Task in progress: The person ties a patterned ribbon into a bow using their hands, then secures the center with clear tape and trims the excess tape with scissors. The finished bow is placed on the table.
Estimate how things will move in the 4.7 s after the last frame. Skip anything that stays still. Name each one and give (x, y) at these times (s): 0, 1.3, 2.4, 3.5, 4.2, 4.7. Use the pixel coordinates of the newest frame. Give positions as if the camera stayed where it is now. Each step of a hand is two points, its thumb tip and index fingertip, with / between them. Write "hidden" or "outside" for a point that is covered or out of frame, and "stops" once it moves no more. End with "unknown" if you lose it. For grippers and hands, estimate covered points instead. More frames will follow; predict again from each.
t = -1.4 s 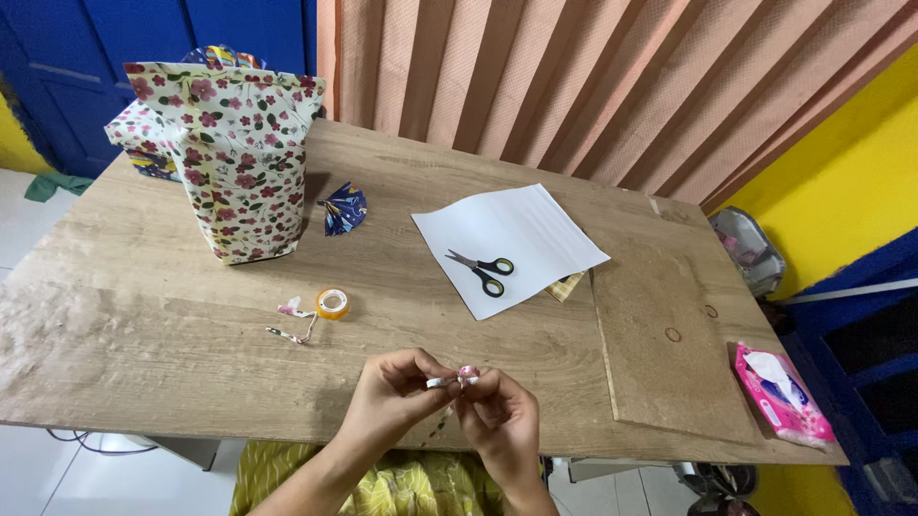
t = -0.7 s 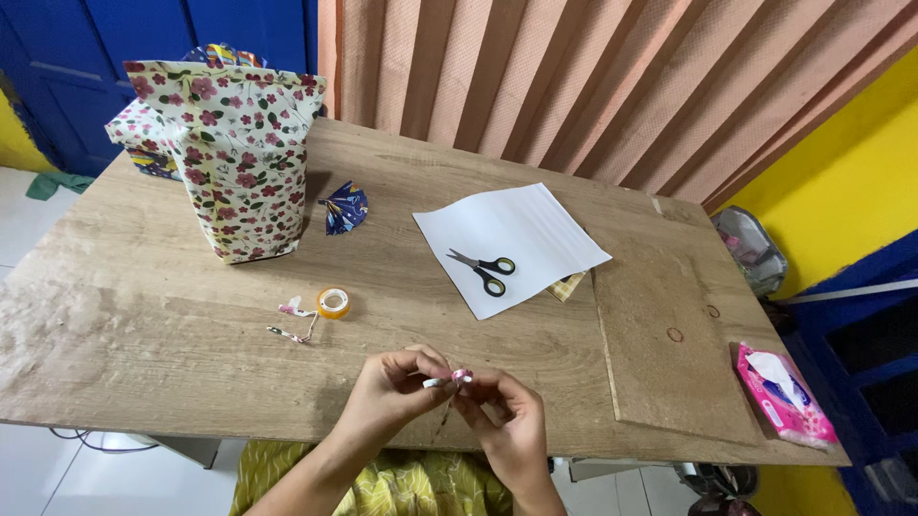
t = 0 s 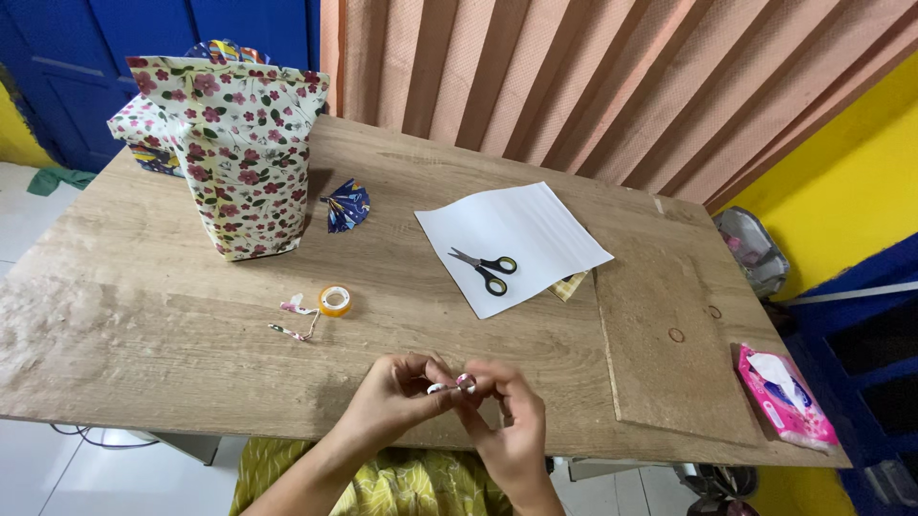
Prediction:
long floral patterned ribbon: (456, 386) (478, 366) (482, 372) (497, 374) (488, 393) (466, 407)
left hand: (453, 398)/(450, 390) (440, 375)/(446, 376) (442, 386)/(459, 385) (467, 407)/(471, 381) (454, 397)/(451, 400) (450, 391)/(435, 395)
right hand: (450, 398)/(462, 373) (527, 360)/(512, 361) (549, 350)/(532, 351) (591, 339)/(576, 332) (617, 354)/(594, 355) (570, 431)/(547, 481)

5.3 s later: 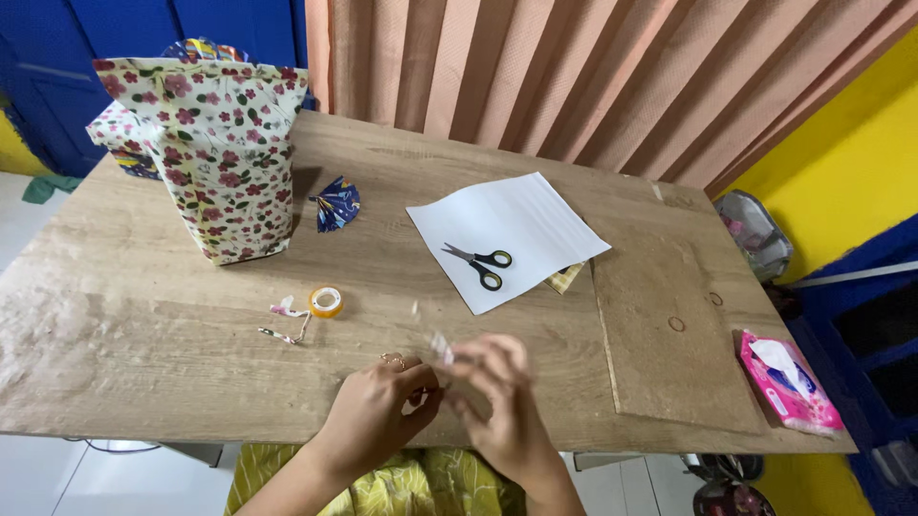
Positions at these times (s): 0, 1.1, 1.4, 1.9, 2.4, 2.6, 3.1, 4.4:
long floral patterned ribbon: (439, 358) (466, 366) (442, 367) (440, 375) (452, 370) (458, 369) (464, 381) (454, 385)
left hand: (436, 397)/(430, 394) (443, 389)/(455, 409) (433, 370)/(442, 369) (436, 378)/(444, 377) (439, 381)/(444, 380) (443, 392)/(453, 370) (427, 373)/(432, 371) (443, 385)/(432, 384)
right hand: (446, 397)/(445, 371) (491, 372)/(483, 370) (464, 392)/(463, 391) (448, 387)/(447, 387) (441, 395)/(436, 395) (453, 380)/(454, 382) (471, 377)/(460, 382) (459, 382)/(455, 392)

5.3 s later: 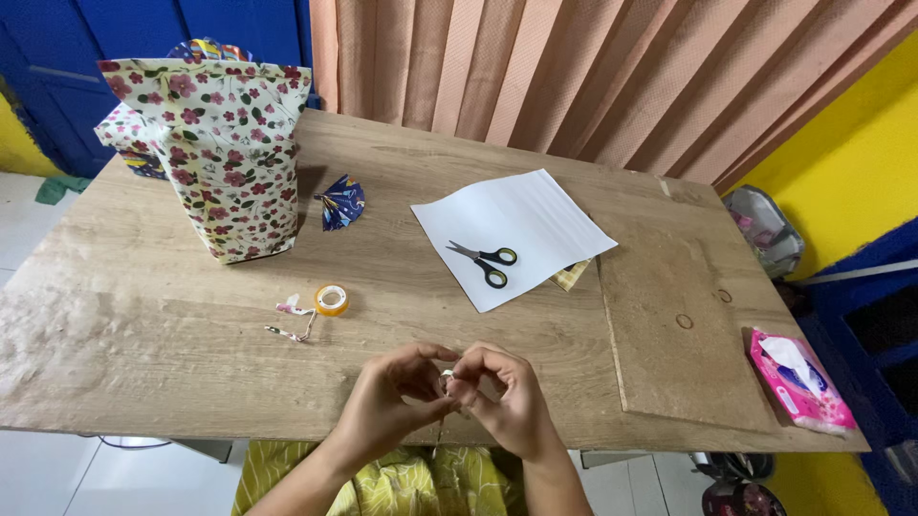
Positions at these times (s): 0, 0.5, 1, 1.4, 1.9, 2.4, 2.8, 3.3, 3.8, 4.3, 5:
long floral patterned ribbon: (446, 381) (444, 382) (439, 380) (431, 372) (424, 367) (435, 379) (435, 370) (438, 366) (442, 373) stops
left hand: (453, 404)/(456, 364) (449, 406)/(442, 396) (442, 395)/(439, 379) (424, 383)/(421, 360) (422, 371)/(407, 365) (440, 390)/(425, 377) (438, 376)/(426, 369) (441, 372)/(431, 366) (451, 381)/(443, 371) (447, 391)/(441, 376) (445, 381)/(450, 368)
right hand: (452, 389)/(461, 392) (447, 374)/(461, 378) (458, 385)/(452, 360) (467, 379)/(475, 382) (493, 388)/(454, 401) (468, 381)/(477, 351) (460, 378)/(469, 356) (455, 374)/(467, 347) (463, 369)/(467, 348) (455, 375)/(456, 369) (453, 376)/(457, 370)

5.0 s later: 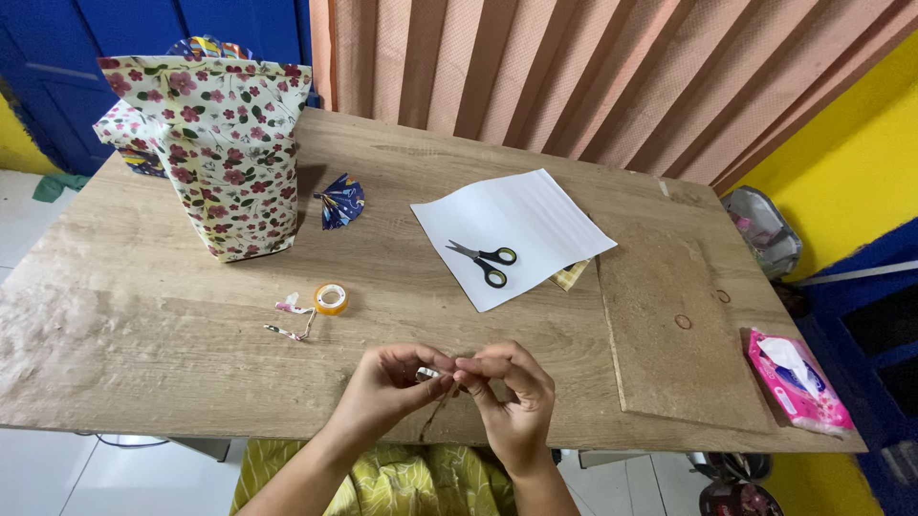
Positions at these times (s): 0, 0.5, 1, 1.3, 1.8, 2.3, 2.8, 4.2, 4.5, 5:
long floral patterned ribbon: (442, 377) (455, 370) (457, 361) (460, 361) (451, 354) (453, 365) (455, 387) (455, 374) (453, 375) (457, 382)
left hand: (447, 381)/(452, 368) (451, 378)/(451, 345) (456, 370)/(438, 284) (456, 372)/(429, 282) (448, 364)/(422, 304) (450, 371)/(439, 324) (454, 404)/(450, 354) (445, 379)/(429, 336) (450, 377)/(424, 332) (456, 393)/(434, 325)
right hand: (455, 376)/(459, 369) (470, 369)/(473, 347) (462, 371)/(461, 366) (467, 365)/(463, 372) (472, 370)/(457, 368) (454, 381)/(462, 377) (460, 384)/(459, 383) (462, 403)/(483, 406) (462, 403)/(473, 410) (467, 391)/(472, 390)

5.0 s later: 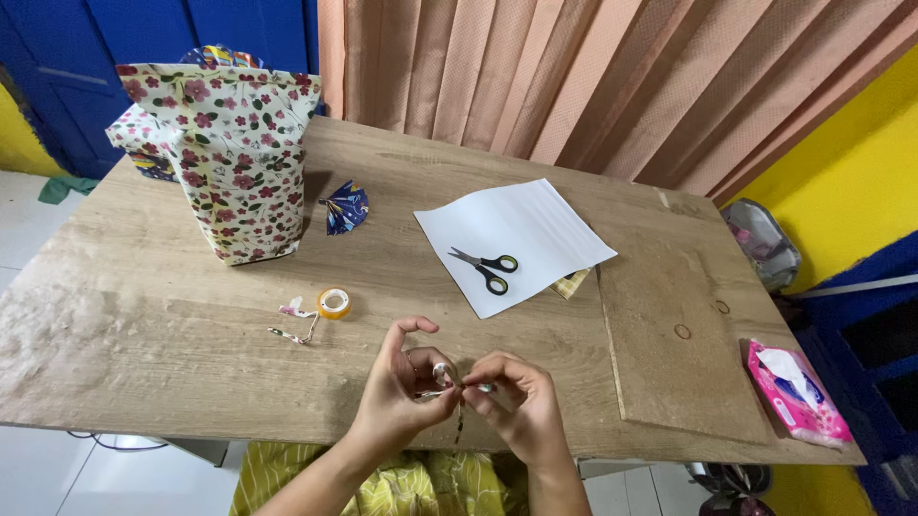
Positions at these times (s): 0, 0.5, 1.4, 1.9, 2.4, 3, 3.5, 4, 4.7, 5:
left hand: (456, 394)/(436, 328) (436, 377)/(429, 327) (452, 381)/(448, 338) (452, 377)/(425, 319) (451, 386)/(450, 384) (456, 375)/(457, 378) (455, 382)/(457, 381) (455, 388)/(450, 390) (454, 387)/(457, 387) (457, 391)/(457, 388)
right hand: (467, 393)/(472, 392) (476, 381)/(480, 381) (466, 386)/(468, 366) (466, 382)/(470, 370) (460, 389)/(463, 379) (466, 378)/(466, 369) (478, 376)/(472, 369) (477, 374)/(470, 368) (473, 379)/(478, 381) (478, 379)/(478, 381)

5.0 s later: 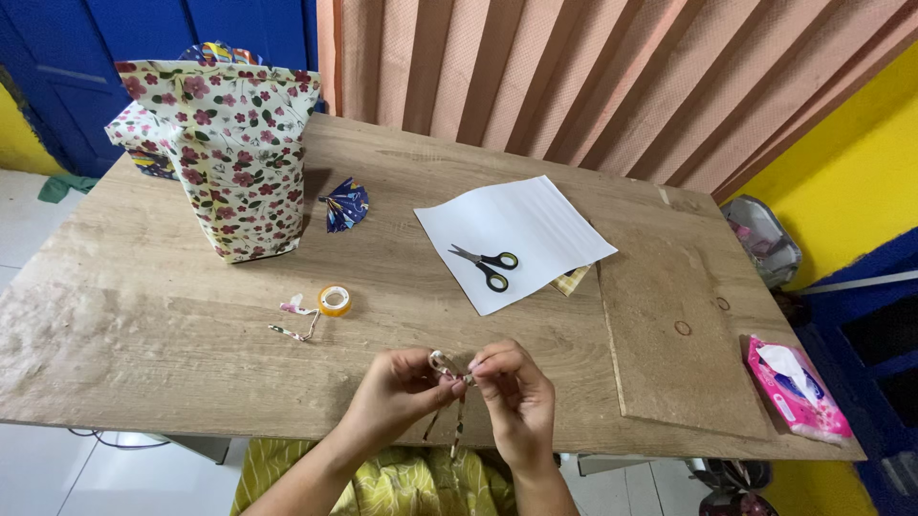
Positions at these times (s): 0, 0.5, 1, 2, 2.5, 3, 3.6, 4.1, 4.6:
right hand: (478, 377)/(478, 379) (488, 377)/(491, 376) (483, 377)/(486, 376) (453, 398)/(478, 354) (474, 392)/(470, 381) (471, 390)/(484, 357) (490, 396)/(493, 356) (468, 390)/(468, 387) (473, 400)/(476, 382)

